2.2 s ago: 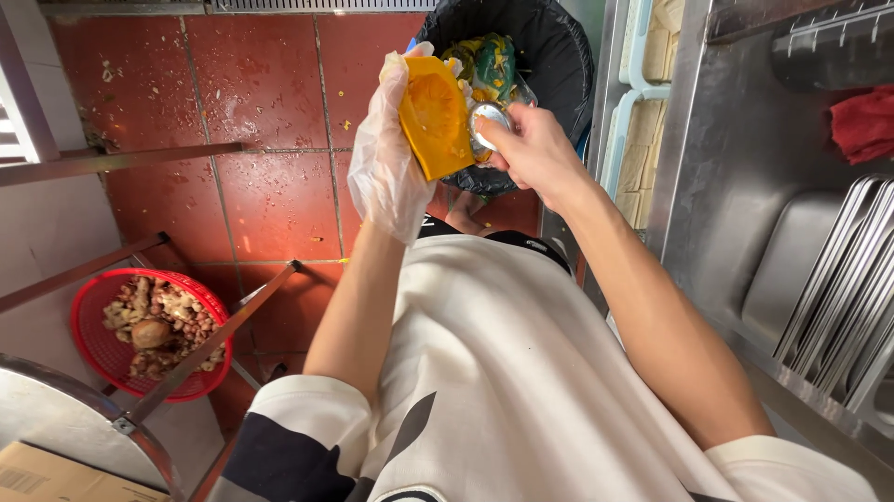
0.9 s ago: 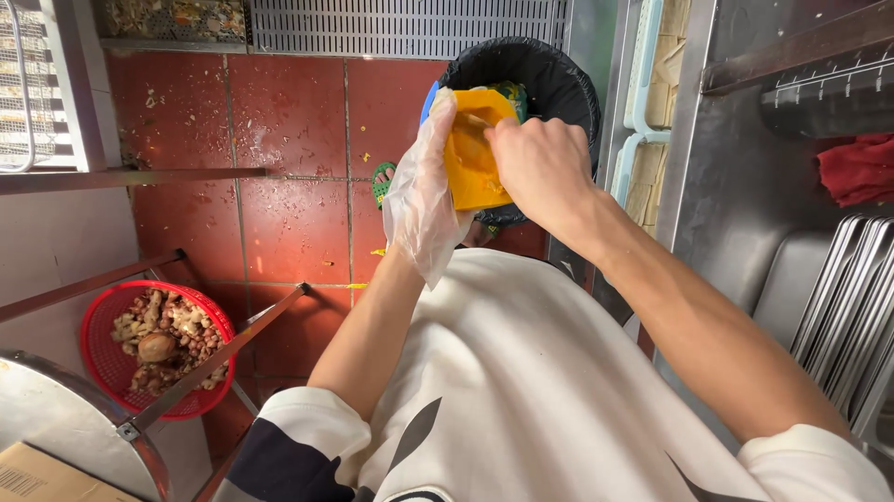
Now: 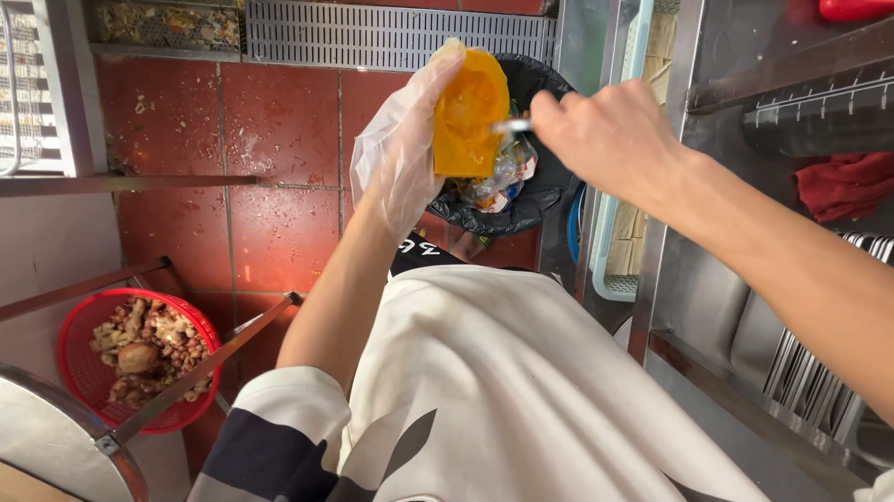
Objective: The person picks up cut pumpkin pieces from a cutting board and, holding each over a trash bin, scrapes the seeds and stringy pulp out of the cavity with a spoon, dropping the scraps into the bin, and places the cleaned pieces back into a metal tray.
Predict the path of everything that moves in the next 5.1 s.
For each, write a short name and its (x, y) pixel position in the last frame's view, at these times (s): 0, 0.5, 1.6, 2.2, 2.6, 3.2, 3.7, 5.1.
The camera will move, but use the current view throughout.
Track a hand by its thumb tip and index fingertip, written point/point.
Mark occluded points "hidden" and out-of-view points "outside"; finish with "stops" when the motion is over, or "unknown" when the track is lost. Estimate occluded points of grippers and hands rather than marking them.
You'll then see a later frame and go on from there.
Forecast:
metal spoon: (514, 125) (507, 104) (512, 102) (535, 106) (532, 124) (544, 72) (548, 93) hidden
hollowed pumpkin half: (469, 113) (467, 92) (493, 104) (505, 76) (497, 20) (466, 5) (383, 37) outside
left hand: (449, 60)/(464, 49) (471, 45)/(479, 31) (492, 78)/(499, 44) (493, 77)/(505, 11) (486, 11)/(477, 3) (447, 9)/outside (364, 29)/outside outside
right hand: (548, 125)/(562, 127) (537, 116)/(549, 113) (547, 119)/(550, 112) (541, 121)/(562, 129) (565, 131)/(567, 127) (559, 97)/(566, 101) (543, 113)/(538, 132) unknown

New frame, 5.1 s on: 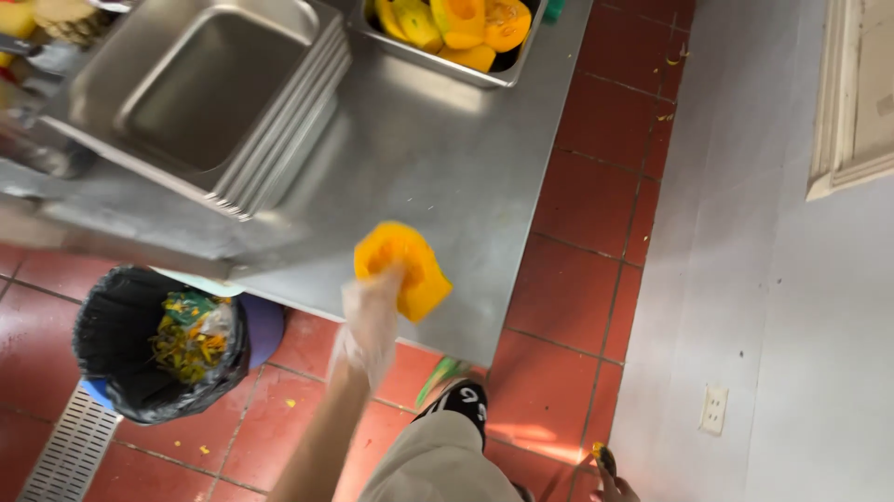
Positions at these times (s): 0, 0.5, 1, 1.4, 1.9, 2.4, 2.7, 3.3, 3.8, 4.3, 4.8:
metal spoon: hidden hidden (707, 224) outside outside outside outside outside outside outside outside
hollowed pumpkin half: (402, 269) outside (462, 46) outside outside stops
hollowed pumpkin half: (458, 18) outside outside outside outside outside stops
left hand: (397, 263)/(406, 254) outside (454, 24)/(455, 20) outside outside outside outside outside outside outside outside

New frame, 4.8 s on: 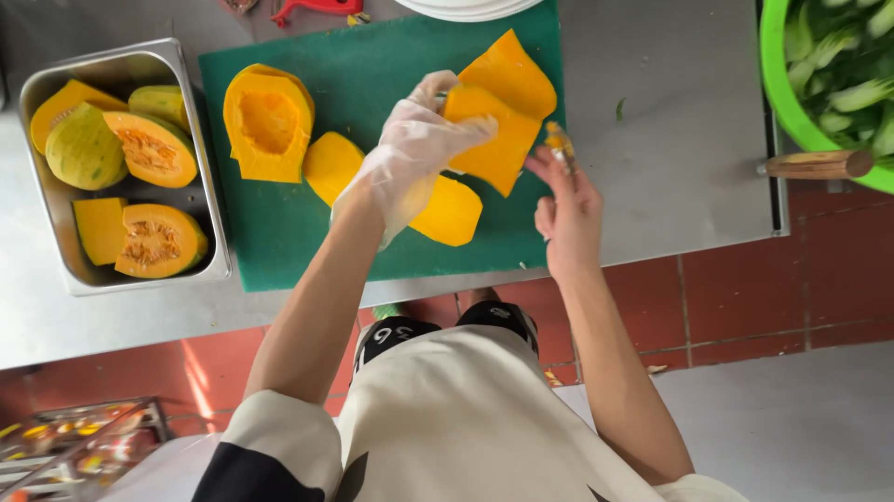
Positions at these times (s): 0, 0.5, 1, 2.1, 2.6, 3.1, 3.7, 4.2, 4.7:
metal spoon: (562, 148) (272, 289) outside outside outside outside outside hidden hidden
large peeled pumpkin piece: (493, 137) (152, 313) outside outside outside outside outside outside outside
left hand: (490, 124)/(460, 81) (60, 326)/(103, 265) outside outside outside outside outside outside outside
right hand: (558, 167)/(541, 157) (260, 309)/(273, 317) outside outside outside outside outside outside (33, 85)/(31, 79)

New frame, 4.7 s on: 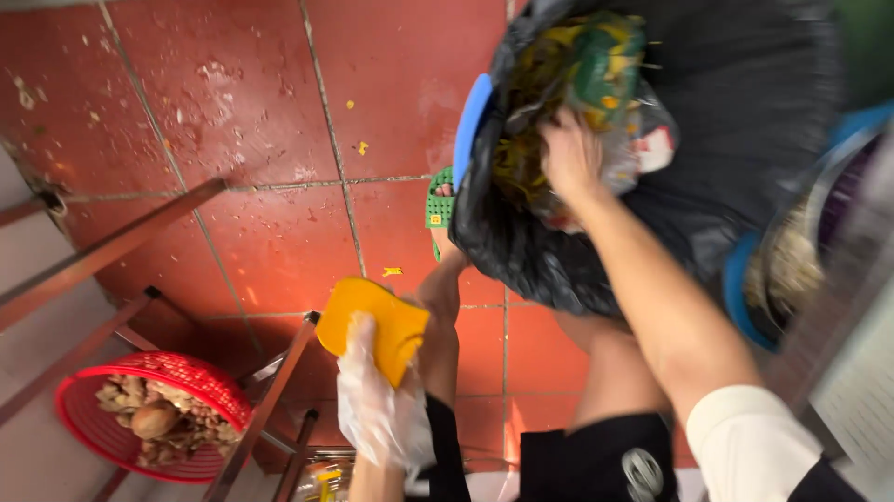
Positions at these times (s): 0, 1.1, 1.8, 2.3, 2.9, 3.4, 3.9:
right hand: (547, 145)/(540, 130) outside outside unknown

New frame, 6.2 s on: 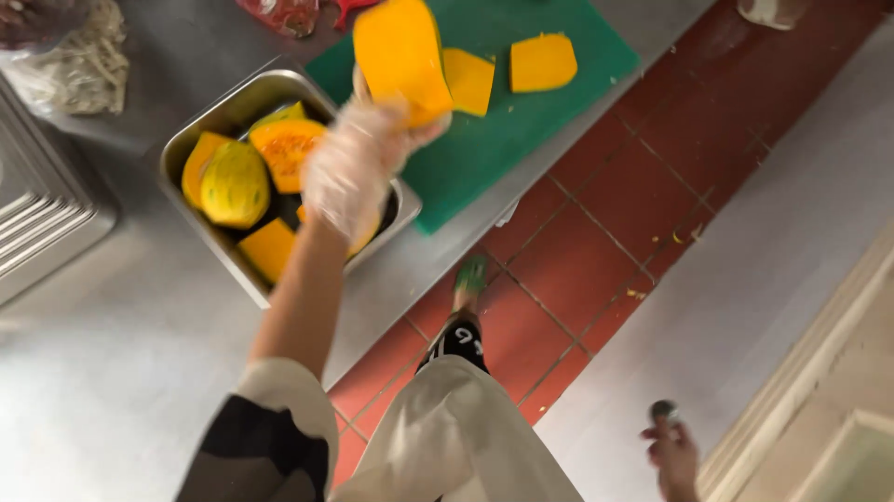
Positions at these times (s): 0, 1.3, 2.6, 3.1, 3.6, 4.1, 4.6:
metal spoon: (665, 417) hidden outside outside outside outside outside
large peeled pumpkin piece: (402, 60) outside hidden hidden hidden hidden hidden
left hand: (410, 111)/(397, 62) outside outside outside outside outside outside

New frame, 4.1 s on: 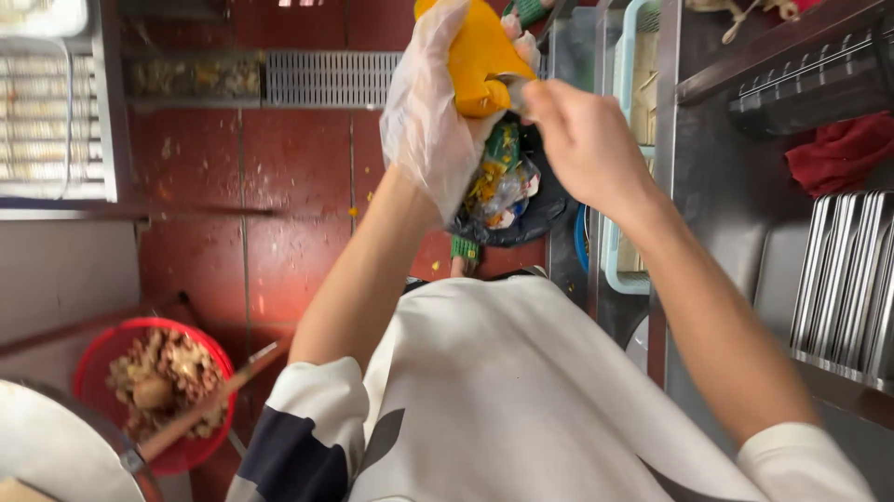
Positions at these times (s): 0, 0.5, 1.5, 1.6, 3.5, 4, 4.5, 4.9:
metal spoon: (514, 88) (552, 72) (541, 177) (544, 165) outside outside outside outside
tapered peeled pumpkin piece: (476, 53) (499, 11) (466, 17) (453, 21) outside outside outside outside
left hand: (455, 17)/(478, 9) outside (503, 46)/outside (489, 59)/outside outside outside outside outside
right hand: (536, 92)/(536, 120) (552, 87)/(560, 109) (535, 172)/(532, 182) (538, 163)/(533, 174) outside outside outside outside

